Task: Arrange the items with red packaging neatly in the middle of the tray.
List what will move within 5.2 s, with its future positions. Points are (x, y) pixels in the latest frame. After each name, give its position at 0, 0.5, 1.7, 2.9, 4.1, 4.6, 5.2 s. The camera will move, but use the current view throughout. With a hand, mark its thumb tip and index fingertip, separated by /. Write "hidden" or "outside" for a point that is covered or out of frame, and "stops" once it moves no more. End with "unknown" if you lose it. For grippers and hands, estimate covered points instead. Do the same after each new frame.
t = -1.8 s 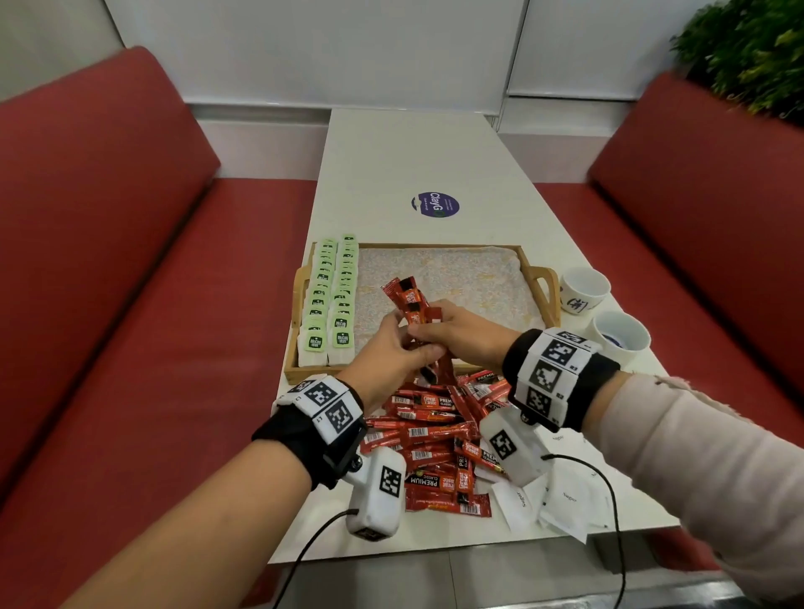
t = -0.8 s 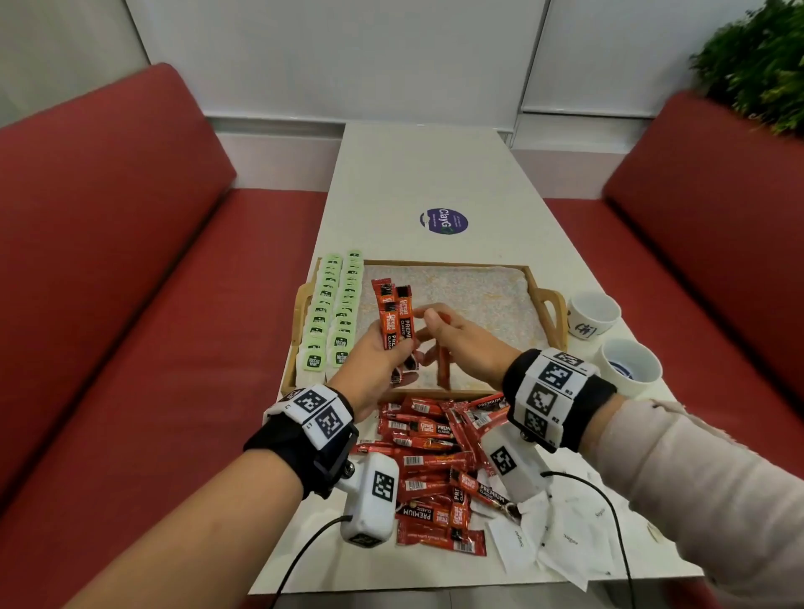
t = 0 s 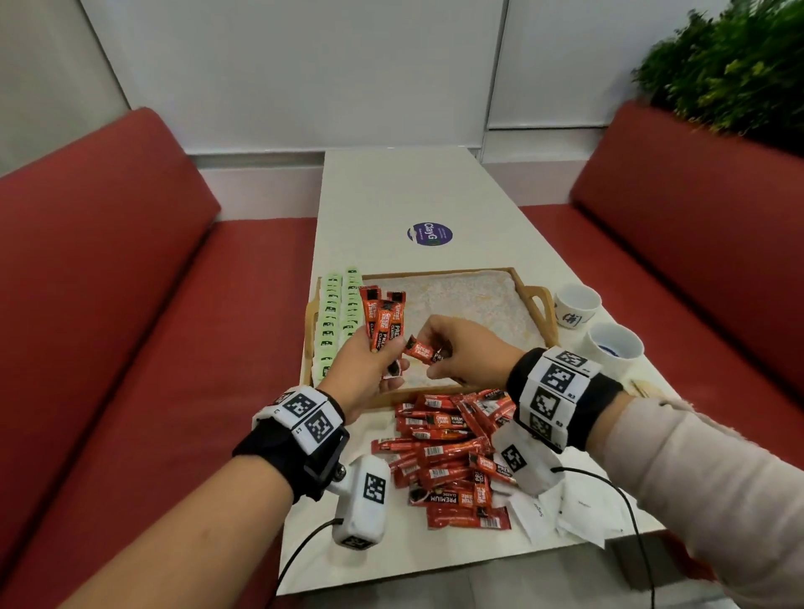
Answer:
bunch of red coffee sachets: (383, 325) (367, 333) (337, 251) (336, 255) (341, 259) (347, 255) (336, 257)
red coffee sachet: (422, 352) (402, 365) (393, 269) (386, 281) (384, 281) stops
red coffee sachet: hidden hidden hidden hidden hidden (366, 265) (389, 282)
left hand: (399, 333)/(399, 330) (382, 349)/(379, 341) (354, 260)/(348, 259) (350, 262)/(346, 259) (359, 267)/(353, 264) (365, 261)/(363, 260) (352, 261)/(349, 262)
right hand: (427, 371)/(420, 346) (405, 371)/(410, 360) (418, 270)/(418, 266) (402, 277)/(402, 272) (402, 284)/(399, 287) (365, 279)/(373, 278) (409, 278)/(407, 278)

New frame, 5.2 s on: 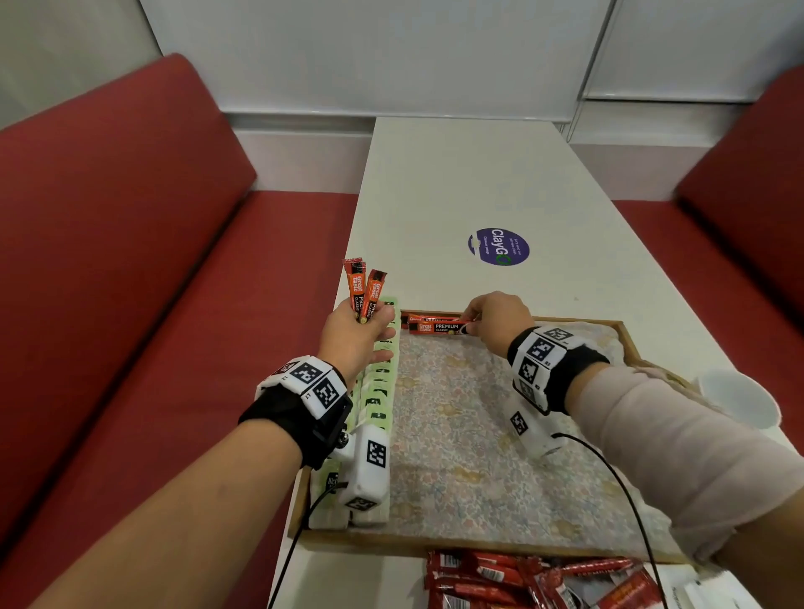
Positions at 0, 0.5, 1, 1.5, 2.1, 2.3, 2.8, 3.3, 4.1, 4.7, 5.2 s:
bunch of red coffee sachets: (366, 296) (366, 297) (372, 301) (386, 303) (372, 296) (378, 294) (360, 295) (364, 297) (370, 300) (391, 298) hidden
red coffee sachet: hidden hidden hidden (398, 302) (416, 309) (417, 316) (434, 335) (425, 335) stops
red coffee sachet: hidden hidden hidden hidden hidden hidden hidden hidden hidden (405, 295) (429, 314)
red coffee sachet: hidden hidden hidden hidden hidden hidden hidden hidden hidden (380, 291) (357, 287)
left hand: (388, 304)/(384, 305) (391, 307)/(385, 307) (398, 308)/(391, 308) (418, 316)/(414, 311) (397, 296)/(398, 303) (400, 302)/(401, 304) (383, 298)/(385, 304) (388, 299)/(388, 306) (371, 295)/(391, 309) (400, 292)/(408, 301) (367, 296)/(383, 302)
right hand: (467, 325)/(464, 323) (458, 327)/(462, 321) (450, 315)/(464, 309) (398, 298)/(408, 308) (418, 296)/(412, 299) (412, 310)/(411, 312) (447, 335)/(445, 329) (438, 335)/(442, 330) (418, 314)/(428, 313) (397, 322)/(409, 325) (451, 324)/(445, 320)

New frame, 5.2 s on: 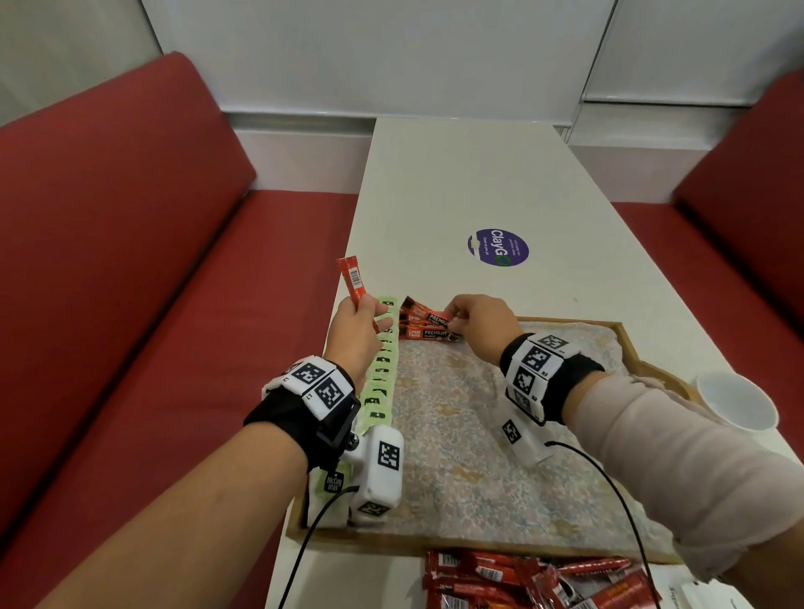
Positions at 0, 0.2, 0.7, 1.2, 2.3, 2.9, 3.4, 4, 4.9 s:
red coffee sachet: (428, 314) (428, 334) stops
red coffee sachet: (357, 286) (359, 286) (364, 288) (372, 288) (420, 292) (433, 337) (429, 345) (430, 345) (435, 366)
left hand: (366, 295)/(383, 302) (365, 296)/(382, 303) (372, 296)/(386, 304) (386, 295)/(398, 302) (403, 308)/(405, 310) (401, 326)/(406, 317) (388, 328)/(398, 318) (401, 330)/(405, 316) (451, 509)/(449, 488)
right hand: (450, 324)/(445, 320) (457, 337)/(452, 333) (453, 335)/(450, 330) (440, 329)/(445, 320) (436, 282)/(443, 287) (459, 339)/(460, 333) (460, 349)/(458, 341) (453, 343)/(466, 330) (489, 515)/(503, 501)

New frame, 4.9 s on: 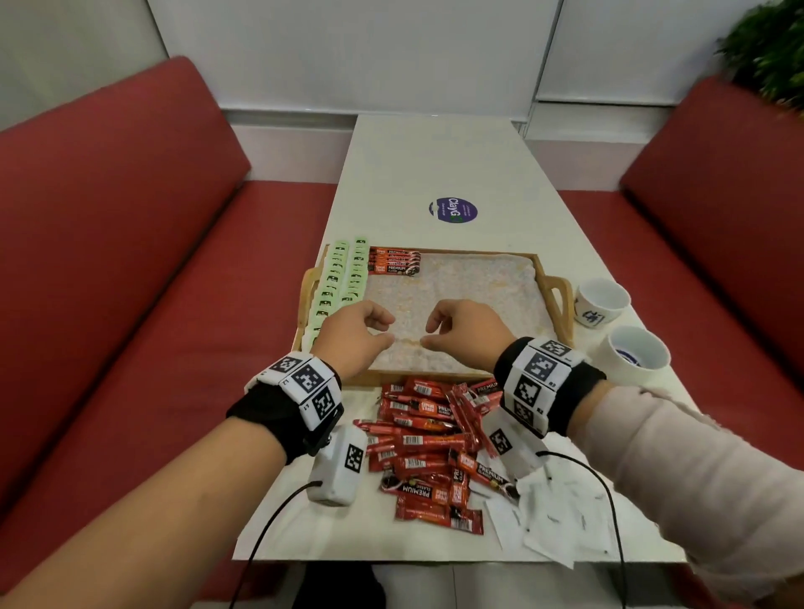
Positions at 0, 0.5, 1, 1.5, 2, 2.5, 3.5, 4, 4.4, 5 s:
bunch of red coffee sachets: hidden hidden hidden hidden hidden (455, 409) (437, 370) (426, 373) (421, 371) (406, 356)
red coffee sachet: hidden hidden hidden hidden hidden hidden hidden (476, 388) (476, 395) (480, 352)
left hand: (393, 331)/(392, 320) (417, 394)/(419, 379) (427, 473)/(423, 432) (429, 492)/(425, 449) (443, 481)/(434, 449) (444, 403)/(448, 419) (459, 357)/(442, 358) (445, 364)/(444, 367) (435, 362)/(435, 366) (433, 360)/(421, 370)
right hand: (418, 338)/(428, 331) (466, 441)/(469, 431) (458, 497)/(480, 420) (480, 468)/(485, 439) (497, 443)/(497, 427) (475, 411)/(485, 409) (444, 374)/(449, 381) (480, 414)/(494, 369) (471, 408)/(494, 381) (486, 364)/(497, 368)

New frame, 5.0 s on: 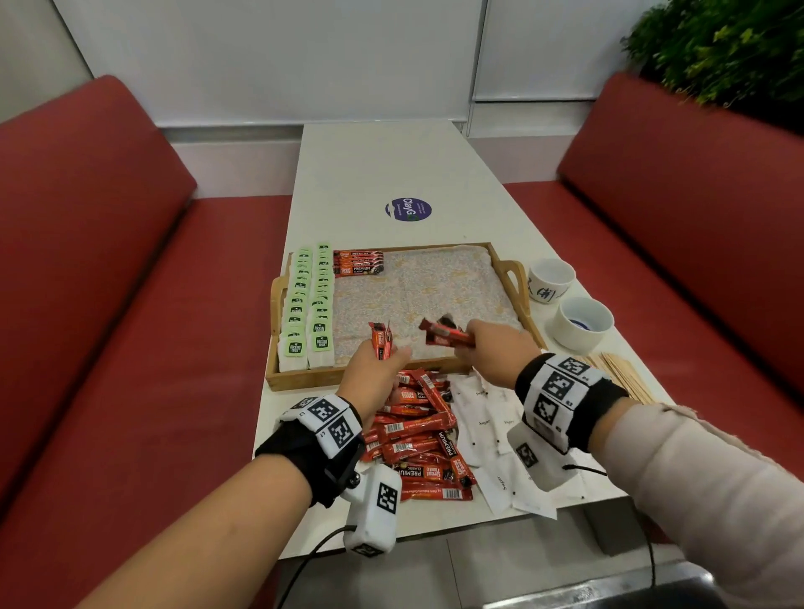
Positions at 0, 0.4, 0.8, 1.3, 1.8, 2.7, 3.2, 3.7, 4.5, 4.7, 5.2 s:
bunch of red coffee sachets: (382, 347) (389, 330) (387, 329) (370, 333) (345, 319) (304, 256) (308, 255) (315, 262) (323, 264) (314, 252) (301, 257)
red coffee sachet: (450, 334) (424, 308) (417, 307) (412, 317) (412, 283) (358, 267) stops
red coffee sachet: hidden hidden hidden hidden hidden hidden hidden (327, 268) (353, 242) (349, 247) (362, 273)
left hand: (408, 347)/(398, 357) (416, 315)/(421, 331) (402, 317)/(408, 335) (380, 321)/(387, 322) (357, 300)/(356, 303) (314, 244)/(314, 245) (317, 242)/(317, 243) (319, 245)/(323, 247) (343, 253)/(342, 253) (336, 249)/(331, 245) (319, 249)/(315, 244)
right hand: (457, 345)/(467, 347) (406, 337)/(407, 355) (401, 330)/(405, 362) (426, 307)/(438, 321) (433, 289)/(433, 291) (379, 268)/(379, 265) (377, 270)/(378, 267) (360, 254)/(371, 252) (355, 231)/(350, 221) (362, 243)/(361, 237) (382, 273)/(380, 270)

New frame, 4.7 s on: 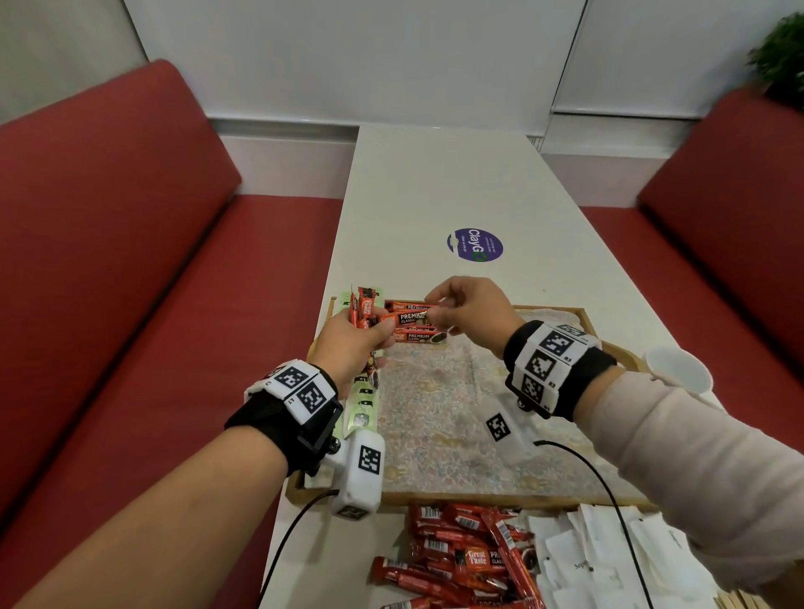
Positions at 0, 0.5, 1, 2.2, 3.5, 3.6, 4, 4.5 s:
bunch of red coffee sachets: (366, 320) (348, 322) (350, 323) (351, 319) (339, 321) (342, 322) (361, 328) (344, 322)
red coffee sachet: (411, 316) (420, 339) (414, 342) hidden (412, 339) stops
red coffee sachet: hidden hidden hidden (393, 309) (410, 347) stops
red coffee sachet: hidden hidden hidden hidden hidden hidden (378, 346) (387, 328)
left hand: (394, 318)/(388, 312) (371, 313)/(367, 308) (375, 313)/(370, 311) (379, 301)/(378, 307) (352, 292)/(366, 308) (350, 291)/(369, 311) (365, 294)/(388, 320) (381, 294)/(365, 311)
right hand: (428, 312)/(429, 307) (445, 343)/(443, 340) (437, 344)/(439, 342) (411, 333)/(425, 331) (424, 337)/(438, 331) (413, 330)/(428, 329) (364, 376)/(382, 344) (416, 338)/(414, 341)

